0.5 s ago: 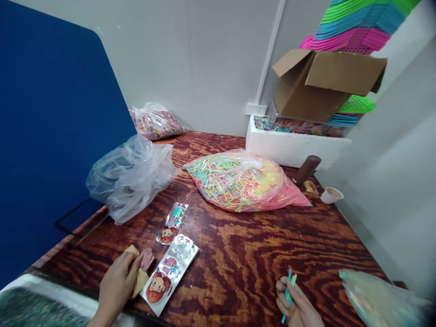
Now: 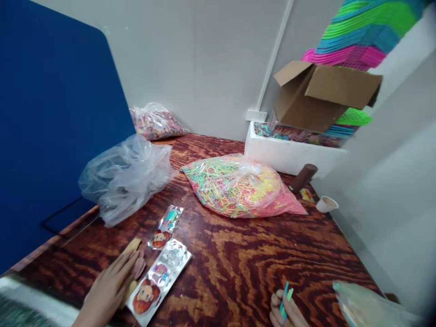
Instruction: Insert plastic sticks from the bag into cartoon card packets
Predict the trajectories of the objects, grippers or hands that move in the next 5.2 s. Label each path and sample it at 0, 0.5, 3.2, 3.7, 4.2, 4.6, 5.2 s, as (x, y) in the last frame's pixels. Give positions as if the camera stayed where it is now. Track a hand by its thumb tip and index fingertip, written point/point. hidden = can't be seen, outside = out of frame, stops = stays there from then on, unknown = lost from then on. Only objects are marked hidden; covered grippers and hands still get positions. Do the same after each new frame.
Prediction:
large bag of colorful sticks: (238, 187) (238, 187) (234, 187) (235, 195) (235, 198) (239, 206) (253, 215)
small bunch of green and blue sticks: (284, 301) (287, 303) (291, 174) (279, 170) (280, 178) (286, 188) (296, 198)
yellow cloth: (131, 263) (135, 277) hidden hidden hidden hidden (119, 240)
left hand: (137, 265)/(144, 252) (139, 258)/(133, 264) (189, 187)/(190, 183) (200, 157)/(198, 160) (200, 160)/(198, 164) (200, 165)/(199, 169) (185, 192)/(181, 184)

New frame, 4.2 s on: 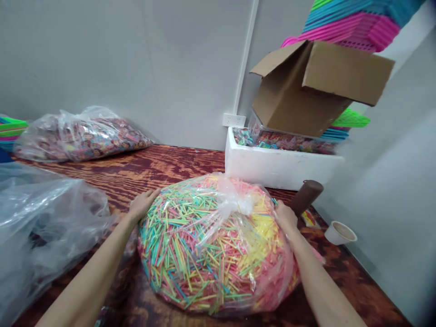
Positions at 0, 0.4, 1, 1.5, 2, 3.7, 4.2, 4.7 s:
large bag of colorful sticks: (218, 245) (225, 266) (249, 276) (250, 285) (243, 284) outside outside outside
small bunch of green and blue sticks: (275, 203) (288, 221) (302, 233) (303, 234) (305, 235) (310, 244) (306, 237) (338, 270)
left hand: (159, 190)/(158, 195) (157, 202)/(158, 206) (113, 279)/(112, 253) outside/(79, 323) outside unknown
right hand: (272, 205)/(275, 208) (286, 223)/(287, 227) (301, 238)/(299, 232) (301, 239)/(299, 235) (304, 240)/(303, 242) (315, 253)/(309, 252) (310, 242)/(305, 245) (341, 274)/(336, 281)

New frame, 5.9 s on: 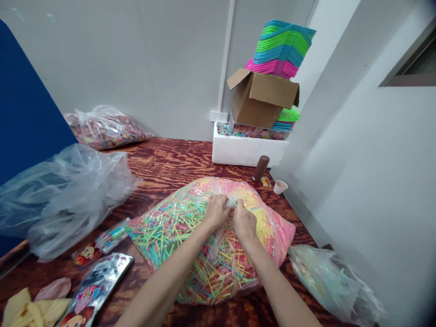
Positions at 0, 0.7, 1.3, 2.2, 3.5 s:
small bunch of green and blue sticks: hidden (257, 215) (254, 203) (252, 186) (264, 186)
left hand: (230, 207)/(228, 206) (227, 210)/(237, 203) (239, 208)/(237, 202) (237, 204)/(237, 192) (230, 211)/(224, 214)
right hand: (237, 209)/(236, 208) (251, 215)/(255, 222) (248, 203)/(251, 209) (244, 189)/(246, 196) (253, 190)/(255, 197)

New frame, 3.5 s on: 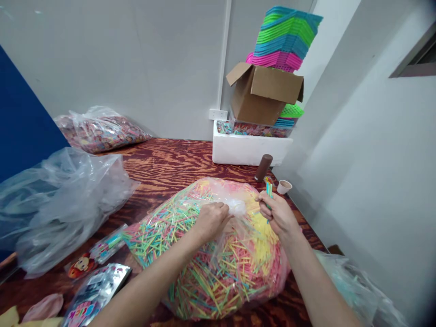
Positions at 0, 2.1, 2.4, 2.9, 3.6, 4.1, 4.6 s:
large bag of colorful sticks: (210, 247) (214, 247) (215, 245) (216, 257) (217, 252) (218, 255) (214, 258)
small bunch of green and blue sticks: (269, 190) (269, 237) (243, 232) (245, 236) (250, 245) (264, 270) (316, 266)
left hand: (232, 216)/(226, 220) (207, 235)/(208, 234) (227, 219)/(228, 212) (195, 260)/(191, 277) (230, 253)/(236, 255) (234, 247)/(231, 227) (135, 293)/(144, 263)
right hand: (257, 194)/(259, 201) (262, 241)/(258, 235) (245, 235)/(241, 234) unknown

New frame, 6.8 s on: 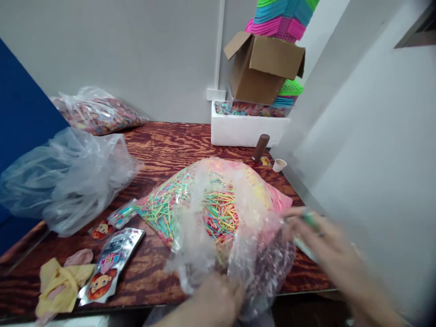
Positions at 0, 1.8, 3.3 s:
large bag of colorful sticks: (218, 218) (212, 206) (210, 210)
small bunch of green and blue sticks: (310, 221) hidden (274, 234)
right hand: (291, 224)/(282, 223) (238, 168)/(234, 170) (281, 238)/(270, 233)

